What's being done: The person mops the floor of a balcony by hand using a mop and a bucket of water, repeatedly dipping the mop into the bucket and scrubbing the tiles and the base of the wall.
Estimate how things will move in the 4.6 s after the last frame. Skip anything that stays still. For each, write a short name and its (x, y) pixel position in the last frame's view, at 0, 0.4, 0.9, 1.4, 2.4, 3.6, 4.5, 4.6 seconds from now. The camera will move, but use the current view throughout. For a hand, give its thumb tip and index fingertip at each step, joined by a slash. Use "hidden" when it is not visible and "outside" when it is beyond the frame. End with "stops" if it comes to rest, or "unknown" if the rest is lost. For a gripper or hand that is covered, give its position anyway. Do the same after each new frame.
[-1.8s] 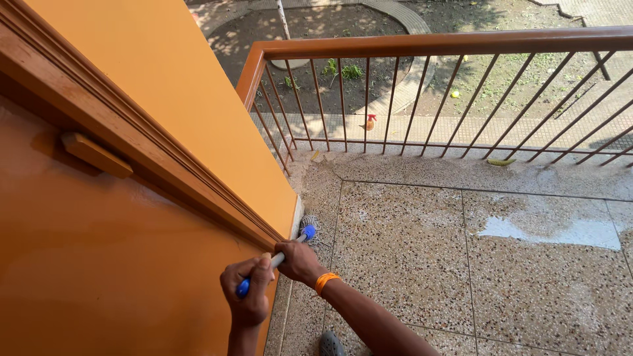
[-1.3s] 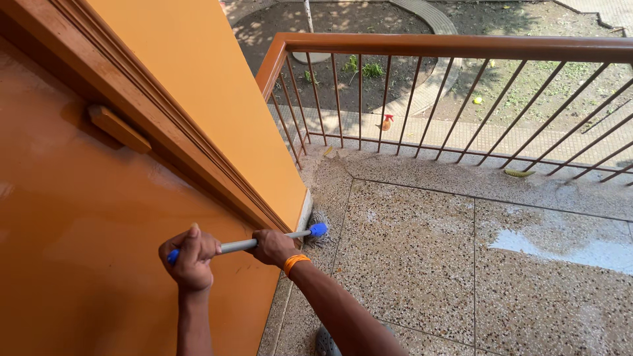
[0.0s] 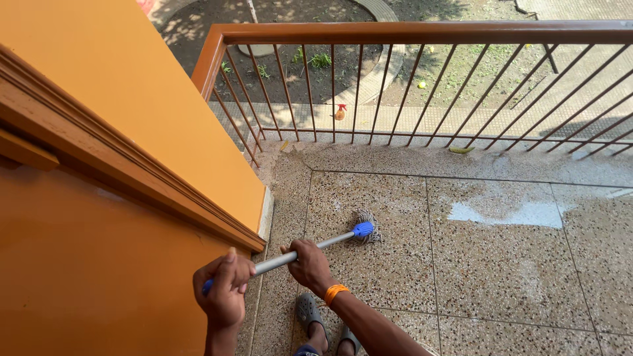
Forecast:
string mop with grey and blue handle: (297, 255) (275, 232) (241, 220) (214, 200) (213, 194) (253, 206) (202, 211) (192, 207)
left hand: (223, 252)/(229, 285) (239, 224)/(233, 250) (241, 220)/(224, 243) (172, 173)/(168, 205) (131, 156)/(138, 189) (183, 174)/(182, 207) (133, 185)/(141, 213) (117, 172)/(126, 204)
right hand: (280, 251)/(291, 260) (263, 221)/(279, 230) (236, 231)/(242, 228) (210, 211)/(216, 208) (207, 205)/(220, 207) (245, 206)/(256, 221) (194, 225)/(202, 223) (186, 221)/(197, 220)

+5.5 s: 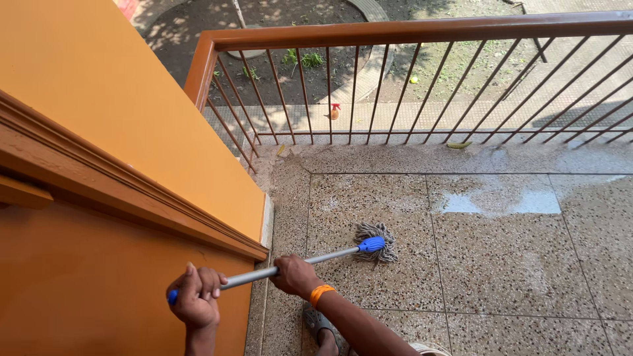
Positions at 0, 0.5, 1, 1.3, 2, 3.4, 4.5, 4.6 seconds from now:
string mop with grey and blue handle: (279, 270) (304, 261) (266, 228) (238, 217) (186, 202) (282, 214) (283, 198) (282, 206)
left hand: (185, 266)/(201, 294) (232, 245)/(242, 277) (252, 215)/(242, 245) (230, 209)/(220, 237) (118, 181)/(126, 209) (207, 211)/(218, 235) (302, 204)/(296, 213) (300, 211)/(285, 229)
right hand: (271, 274)/(277, 275) (289, 249)/(300, 267) (252, 219)/(267, 233) (227, 214)/(245, 229) (190, 215)/(197, 213) (280, 226)/(284, 227) (266, 205)/(281, 214) (265, 212)/(280, 218)

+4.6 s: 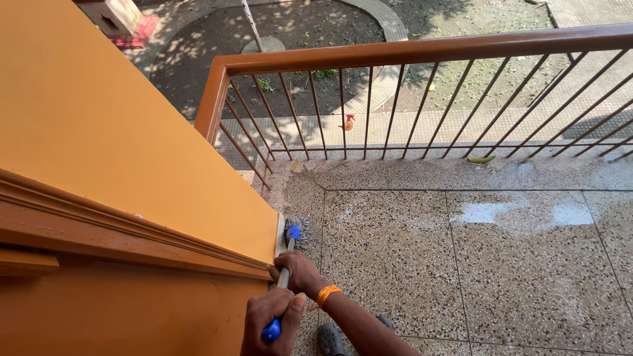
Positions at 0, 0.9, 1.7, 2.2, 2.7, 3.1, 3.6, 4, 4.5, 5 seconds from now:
string mop with grey and blue handle: (285, 272) (243, 274) (317, 264) (301, 268) (268, 269) (244, 267) (276, 254) (311, 248) (323, 249) (377, 292)
left hand: (303, 295)/(286, 315) (135, 287)/(149, 315) (252, 257)/(258, 290) (334, 304)/(305, 324) (243, 288)/(253, 304) (178, 285)/(192, 312) (195, 257)/(202, 288) (239, 247)/(244, 275) (268, 240)/(270, 268) outside
right hand: (268, 269)/(284, 275) (233, 284)/(245, 282) (304, 247)/(313, 262) (282, 246)/(294, 257) (261, 276)/(268, 270) (239, 274)/(244, 265) (264, 261)/(276, 257) (300, 252)/(308, 250) (315, 248)/(318, 249) (371, 279)/(371, 280)

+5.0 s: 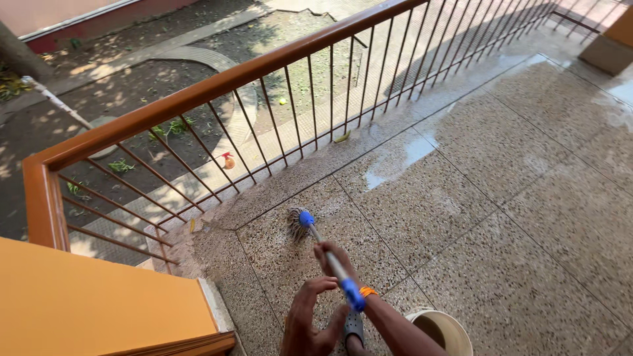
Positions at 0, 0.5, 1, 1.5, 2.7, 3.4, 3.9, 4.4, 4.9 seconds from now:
string mop with grey and blue handle: (327, 254) (457, 201) outside outside outside outside outside outside (476, 341)
left hand: (345, 306)/(334, 289) (367, 327)/(369, 327) outside/(604, 351) outside outside outside outside outside outside
right hand: (316, 247)/(317, 248) (460, 184)/(446, 192) outside outside (509, 351)/outside outside outside (598, 322)/(584, 325) (445, 333)/(456, 345)

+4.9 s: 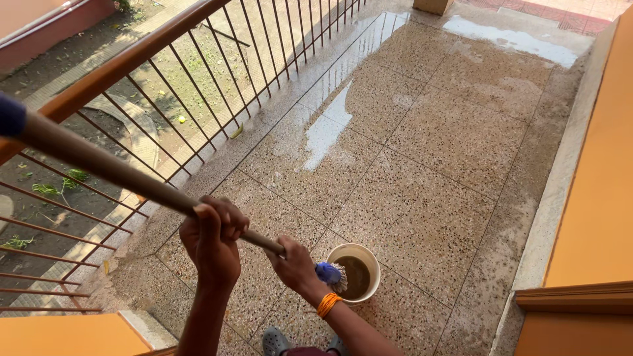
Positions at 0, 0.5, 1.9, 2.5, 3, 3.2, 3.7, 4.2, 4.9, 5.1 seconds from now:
string mop with grey and blue handle: (242, 234) (224, 271) outside outside outside outside outside outside outside outside
left hand: (202, 211)/(225, 225) (173, 246)/(185, 276) outside outside outside outside outside outside outside outside
right hand: (263, 249)/(277, 254) (260, 268)/(271, 285) (64, 281)/(87, 288) (5, 302)/(13, 295) (5, 263)/(32, 257) (12, 255)/(40, 249) (17, 255)/(44, 250) outside outside outside

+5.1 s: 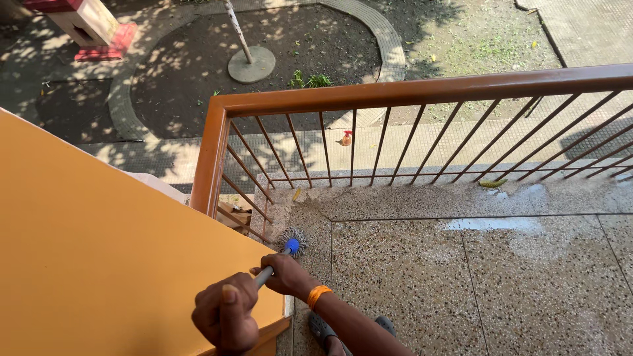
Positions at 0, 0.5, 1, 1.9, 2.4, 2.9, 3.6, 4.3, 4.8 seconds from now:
string mop with grey and blue handle: (268, 271) (247, 272) (285, 282) (308, 274) (275, 271) (287, 261) (278, 238) (261, 224) (269, 228)
left hand: (227, 286)/(239, 314) (129, 295)/(158, 322) (162, 279)/(184, 314) (338, 307)/(317, 337) (259, 285)/(268, 318) (302, 282)/(302, 296) (264, 230)/(272, 250) (205, 197)/(212, 225) (211, 210)/(217, 235)
right hand: (254, 274)/(268, 275) (247, 275)/(253, 278) (285, 282)/(293, 290) (283, 265)/(298, 273) (261, 278)/(262, 268) (272, 272)/(267, 262) (269, 249)/(272, 244) (267, 237)/(271, 240) (277, 240)/(281, 240)

